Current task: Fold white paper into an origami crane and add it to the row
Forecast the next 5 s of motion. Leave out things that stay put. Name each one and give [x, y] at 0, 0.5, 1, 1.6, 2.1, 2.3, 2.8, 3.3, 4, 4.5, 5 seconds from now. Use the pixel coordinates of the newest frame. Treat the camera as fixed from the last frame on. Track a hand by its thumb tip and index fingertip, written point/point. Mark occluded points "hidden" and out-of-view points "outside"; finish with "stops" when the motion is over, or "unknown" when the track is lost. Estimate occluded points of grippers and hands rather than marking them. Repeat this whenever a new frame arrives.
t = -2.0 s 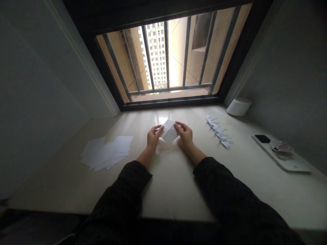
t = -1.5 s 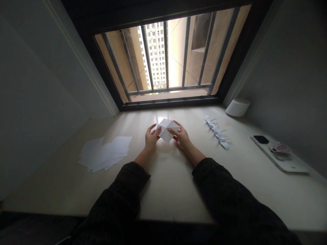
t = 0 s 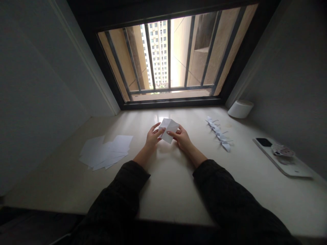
left hand: [165, 129]/[160, 124] [164, 129]/[159, 123] [168, 133]/[165, 125] [165, 130]/[164, 128] [168, 132]/[166, 129] [167, 132]/[166, 129] [164, 129]/[164, 129] [164, 129]/[165, 128] [164, 129]/[165, 128] [160, 127]/[161, 127] [165, 131]/[164, 126]
right hand: [169, 133]/[171, 125] [169, 132]/[172, 122] [173, 128]/[177, 122] [167, 134]/[178, 119] [168, 132]/[176, 120] [168, 131]/[174, 120] [169, 131]/[170, 123] [167, 133]/[166, 126] [165, 134]/[165, 128] [168, 131]/[168, 131] [171, 129]/[171, 125]

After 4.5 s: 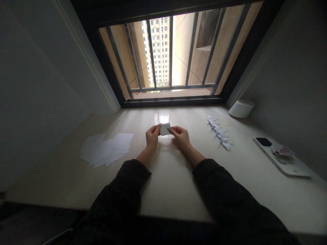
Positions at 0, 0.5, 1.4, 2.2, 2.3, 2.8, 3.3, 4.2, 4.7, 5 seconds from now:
white folded origami paper: [165, 129] [169, 130] [170, 131] [170, 130] [170, 130] [167, 130] [173, 129] [167, 125] stops
left hand: [161, 125]/[162, 125] [166, 129]/[165, 124] [167, 130]/[166, 126] [166, 130]/[167, 126] [165, 130]/[166, 126] [163, 128]/[164, 125] [172, 135]/[169, 129] [169, 130]/[167, 129] [169, 129]/[167, 128] [171, 132]/[170, 131]
right hand: [169, 129]/[169, 129] [172, 127]/[172, 124] [173, 127]/[172, 124] [168, 132]/[169, 126] [168, 132]/[170, 126] [171, 128]/[169, 124] [177, 124]/[179, 120] [169, 130]/[171, 132] [173, 126]/[171, 130] [174, 126]/[173, 131]

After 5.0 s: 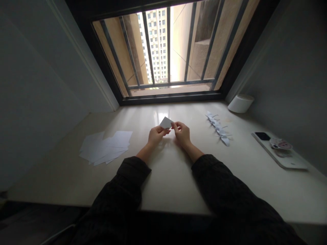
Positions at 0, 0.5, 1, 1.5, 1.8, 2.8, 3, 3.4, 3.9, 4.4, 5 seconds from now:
left hand: [170, 129]/[169, 128] [168, 127]/[167, 129] [166, 126]/[165, 127] [157, 122]/[158, 123] [149, 119]/[150, 119] [161, 126]/[162, 126] [160, 124]/[160, 122] [160, 123]/[161, 121] [161, 124]/[163, 120] [165, 126]/[164, 121] [162, 125]/[162, 125]
right hand: [173, 123]/[171, 128] [173, 123]/[171, 127] [166, 128]/[167, 129] [165, 131]/[167, 131] [167, 127]/[170, 130] [166, 129]/[166, 126] [164, 132]/[164, 126] [164, 132]/[164, 126] [167, 128]/[167, 123] [168, 127]/[168, 123] [166, 128]/[167, 125]

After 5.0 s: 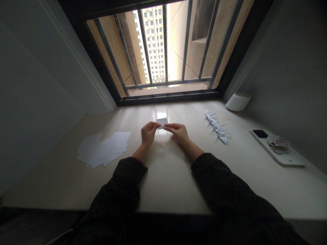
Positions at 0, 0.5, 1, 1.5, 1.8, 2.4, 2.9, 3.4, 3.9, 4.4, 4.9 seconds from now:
left hand: [160, 125]/[160, 125] [163, 126]/[161, 123] [161, 125]/[160, 123] [160, 124]/[160, 123] [161, 124]/[160, 123] [160, 124]/[159, 123] [161, 124]/[160, 123] [162, 124]/[156, 120] [166, 127]/[159, 120] [165, 126]/[162, 123] [162, 126]/[161, 121]

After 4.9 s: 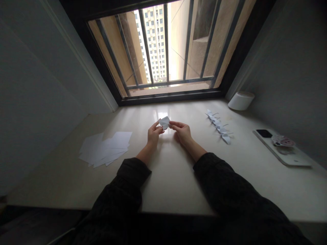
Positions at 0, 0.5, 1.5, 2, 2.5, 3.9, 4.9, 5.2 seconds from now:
left hand: [164, 126]/[162, 121] [167, 127]/[165, 129] [162, 125]/[162, 130] [161, 124]/[163, 121] [165, 125]/[165, 122] [164, 125]/[163, 121] stops
right hand: [170, 125]/[170, 122] [168, 126]/[171, 122] [164, 131]/[163, 127] [164, 131]/[163, 124] [167, 126]/[167, 125] [169, 125]/[169, 124] stops

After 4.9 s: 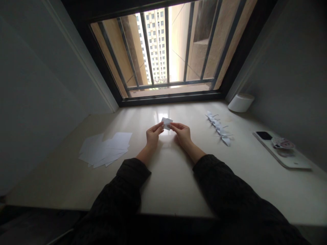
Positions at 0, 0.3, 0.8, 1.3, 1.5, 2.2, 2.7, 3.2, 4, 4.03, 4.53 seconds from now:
left hand: [164, 126]/[162, 122] [164, 126]/[162, 122] [166, 126]/[164, 124] [166, 126]/[164, 124] [166, 127]/[165, 124] [168, 129]/[166, 126] stops
right hand: [169, 125]/[170, 124] [169, 126]/[170, 125] [169, 126]/[169, 125] [169, 125]/[171, 124] [169, 126]/[172, 125] [173, 124]/[180, 125] [172, 124]/[179, 125] [174, 123]/[181, 125] [169, 128]/[176, 124] stops

